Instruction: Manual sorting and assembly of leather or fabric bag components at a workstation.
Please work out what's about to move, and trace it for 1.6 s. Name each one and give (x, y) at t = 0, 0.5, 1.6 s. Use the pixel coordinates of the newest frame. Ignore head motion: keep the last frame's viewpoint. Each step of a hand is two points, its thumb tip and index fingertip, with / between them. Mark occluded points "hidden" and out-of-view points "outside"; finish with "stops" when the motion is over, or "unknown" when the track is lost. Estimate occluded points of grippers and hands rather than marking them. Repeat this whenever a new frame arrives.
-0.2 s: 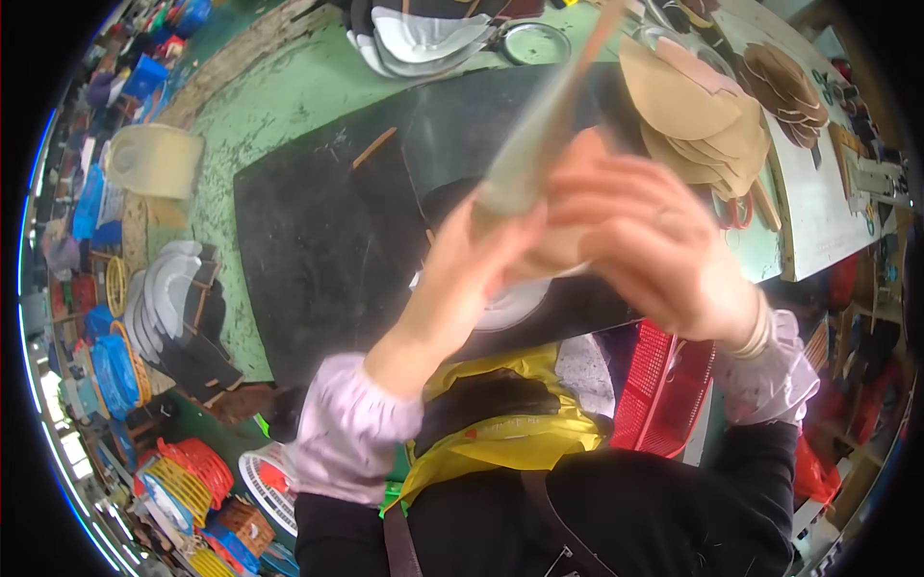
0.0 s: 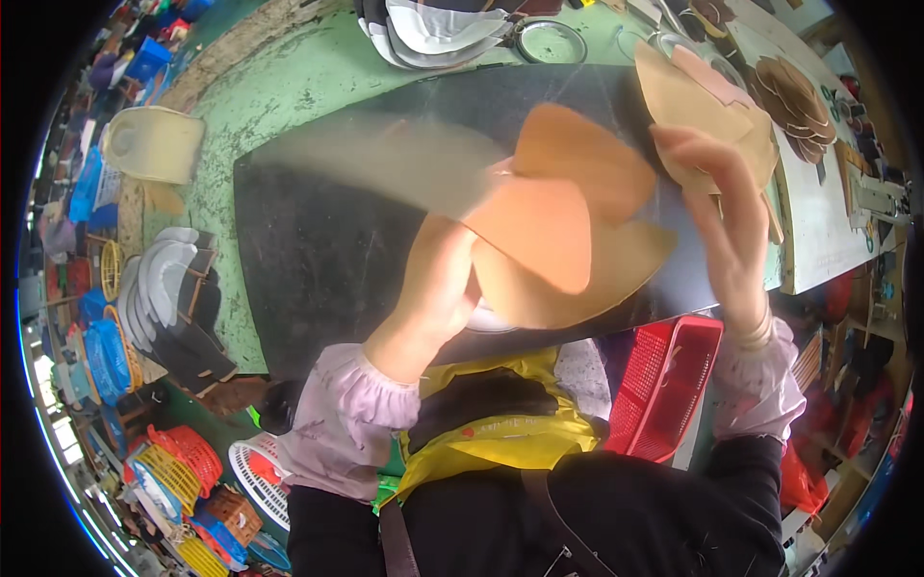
tan curved piece with salmon tab: (455, 188) (450, 289) (691, 92)
tan curved piece with orange tab: (595, 238) (576, 305) (473, 264)
left hand: (485, 208)/(503, 176) (480, 251)/(495, 209) (362, 252)/(405, 228)
right hand: (672, 196)/(658, 160) (583, 279)/(516, 227) (721, 194)/(703, 152)

